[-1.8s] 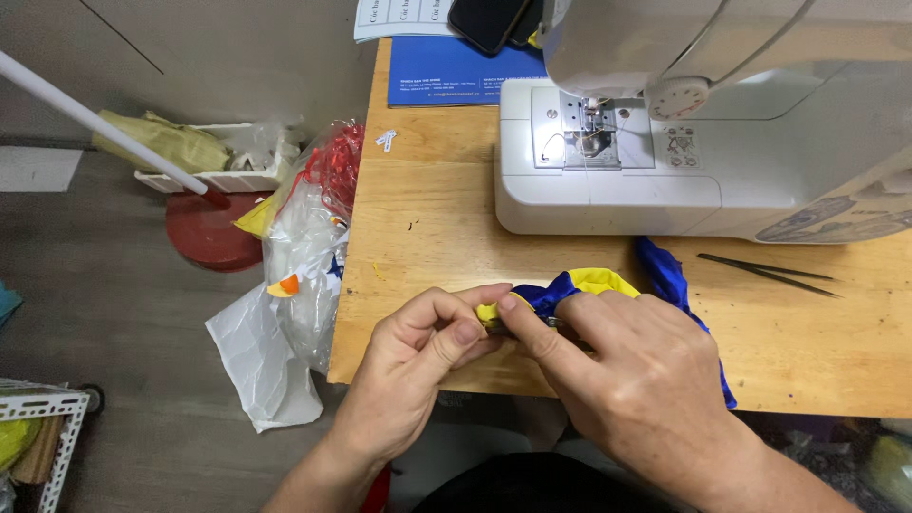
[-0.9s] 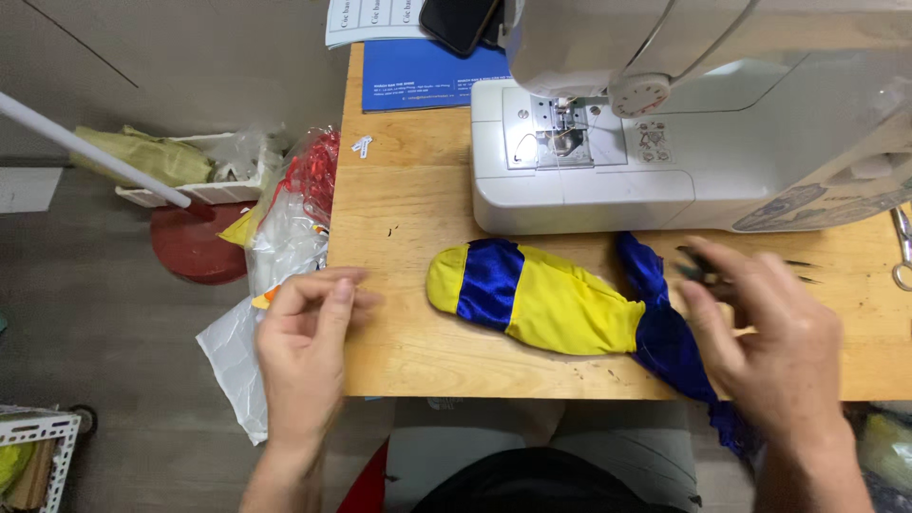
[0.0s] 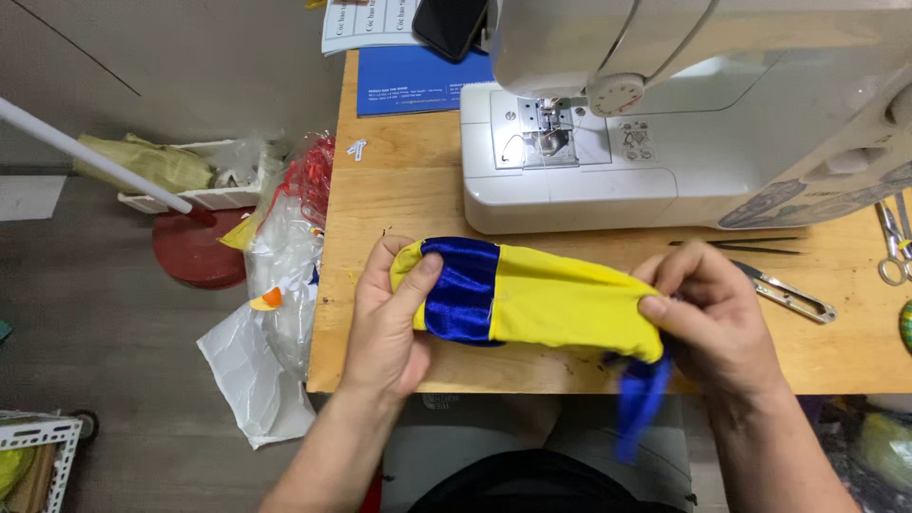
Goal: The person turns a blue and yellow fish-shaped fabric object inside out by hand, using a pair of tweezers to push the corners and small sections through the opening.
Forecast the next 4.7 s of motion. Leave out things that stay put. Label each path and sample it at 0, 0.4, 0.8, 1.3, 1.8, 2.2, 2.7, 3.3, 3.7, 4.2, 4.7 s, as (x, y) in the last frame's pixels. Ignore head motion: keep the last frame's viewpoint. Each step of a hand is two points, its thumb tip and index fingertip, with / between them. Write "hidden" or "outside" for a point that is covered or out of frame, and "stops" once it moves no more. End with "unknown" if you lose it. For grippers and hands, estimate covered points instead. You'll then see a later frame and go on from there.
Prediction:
blue and yellow fabric fish: (549, 299) (556, 303) (539, 288) (530, 318) (551, 333) (558, 351) (557, 361) (551, 365) (555, 364) (551, 365) (561, 346)
left hand: (435, 260)/(415, 254) (415, 254)/(421, 271) (451, 268)/(457, 269) (439, 243)/(452, 269) (512, 307)/(506, 300) (500, 308)/(485, 304) (533, 354)/(521, 300) (518, 308)/(514, 273) (529, 305)/(509, 261) (557, 322)/(519, 260) (523, 296)/(528, 266)
right hand: (643, 303)/(665, 296) (648, 302)/(643, 294) (564, 352)/(562, 291) (537, 300)/(527, 308) (561, 295)/(564, 321) (586, 287)/(576, 307) (581, 323)/(555, 313) (584, 320)/(577, 328) (592, 307)/(612, 291) (578, 305)/(567, 300) (610, 268)/(606, 276)

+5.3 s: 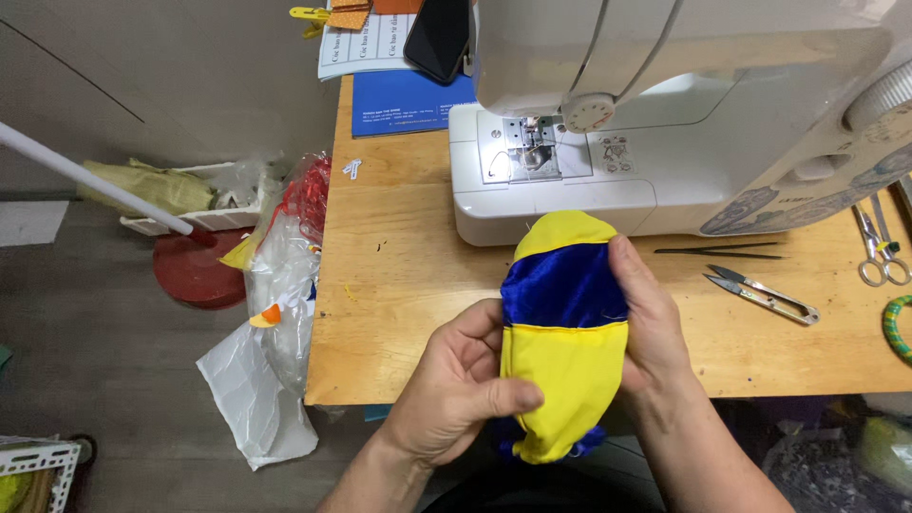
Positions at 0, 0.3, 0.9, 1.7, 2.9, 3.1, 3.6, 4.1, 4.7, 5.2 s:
blue and yellow fabric fish: (564, 345) (525, 327) (522, 315) (527, 342) (526, 316) (528, 316) (533, 320) (510, 317) (499, 321) (497, 330)
left hand: (540, 395)/(538, 312) (532, 343)/(512, 282) (497, 329)/(498, 279) (415, 292)/(370, 243) (488, 352)/(501, 297) (489, 354)/(500, 294) (492, 367)/(510, 307) (432, 343)/(442, 291) (437, 322)/(424, 314) (422, 284)/(412, 292)
right hand: (611, 241)/(580, 233) (580, 332)/(582, 313) (509, 404)/(508, 386) (559, 336)/(548, 308) (589, 339)/(616, 351) (622, 322)/(649, 316) (618, 341)/(617, 271) (549, 362)/(546, 341) (516, 338)/(513, 318) (512, 364)/(485, 298)

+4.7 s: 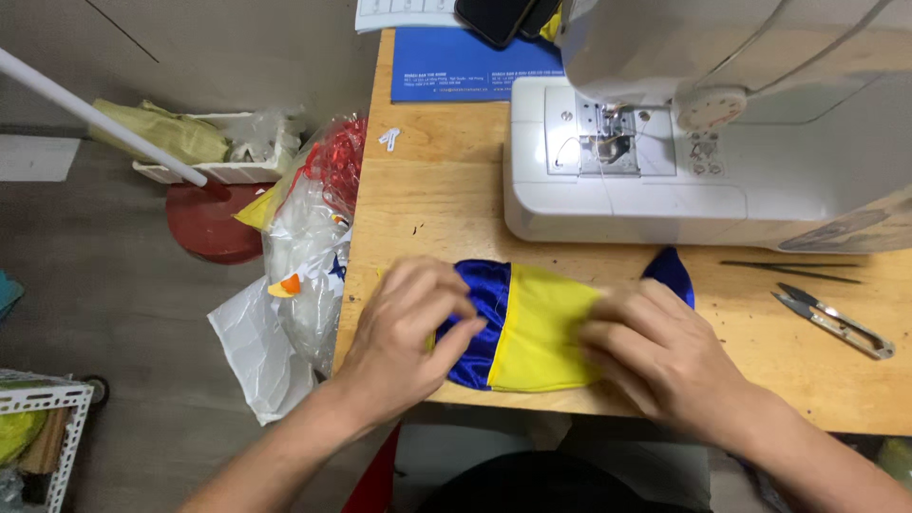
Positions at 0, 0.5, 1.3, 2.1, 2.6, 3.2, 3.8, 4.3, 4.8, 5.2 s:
blue and yellow fabric fish: (549, 328) (542, 335) (562, 347) (544, 371) (545, 379) (547, 339) (524, 317) stops
metal thread snips: (835, 321) (835, 321) (804, 310) hidden hidden (765, 307) (805, 319) stops
left hand: (489, 330)/(474, 319) (471, 283)/(461, 291) (472, 284)/(481, 285) (467, 312)/(483, 299) (468, 304)/(476, 286) (428, 283)/(393, 252) (499, 300)/(494, 289) (622, 373)/(614, 368) (603, 353)/(610, 350) (601, 355)/(605, 342)
right hand: (578, 357)/(574, 334) (560, 377)/(538, 304) (822, 317)/(814, 299) (513, 332)/(493, 312) (521, 358)/(504, 343) (755, 319)/(762, 293) (642, 353)/(654, 363) (640, 380)/(668, 347) (620, 371)/(634, 375) (622, 374)/(630, 366)

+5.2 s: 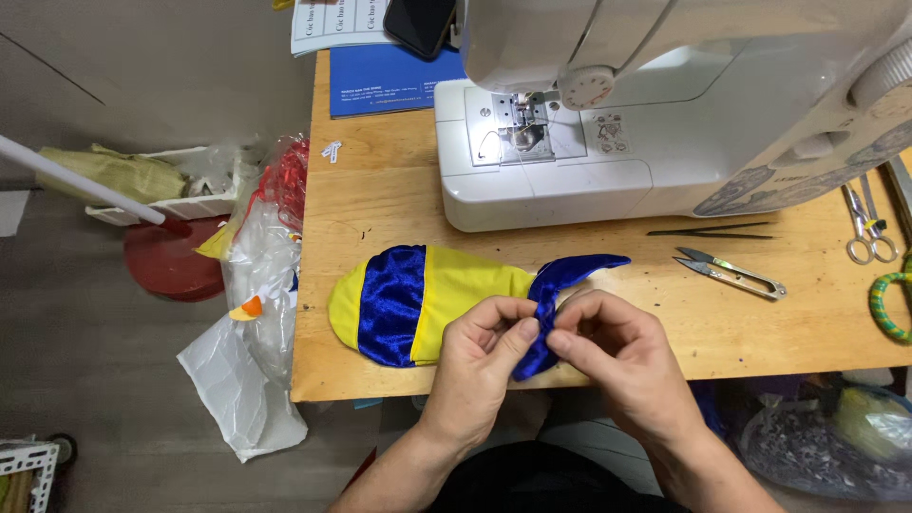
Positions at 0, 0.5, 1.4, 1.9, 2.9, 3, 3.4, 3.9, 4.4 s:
blue and yellow fabric fish: (463, 295) (458, 289) (446, 282) (452, 290) (470, 300) (477, 302) (466, 302) (462, 297) (464, 291)
left hand: (536, 324)/(540, 312) (520, 329)/(519, 284) (498, 322)/(498, 289) (526, 335)/(520, 298) (365, 310)/(325, 304) (371, 318)/(339, 319) (365, 322)/(327, 287) (337, 294)/(303, 267) (256, 263)/(206, 238)
right hand: (555, 337)/(562, 329) (598, 331)/(598, 290) (804, 386)/(759, 416) (577, 358)/(573, 359) (592, 329)/(593, 315) (591, 331)/(588, 310) (589, 328)/(583, 310) (593, 324)/(586, 306) (581, 321)/(584, 306)

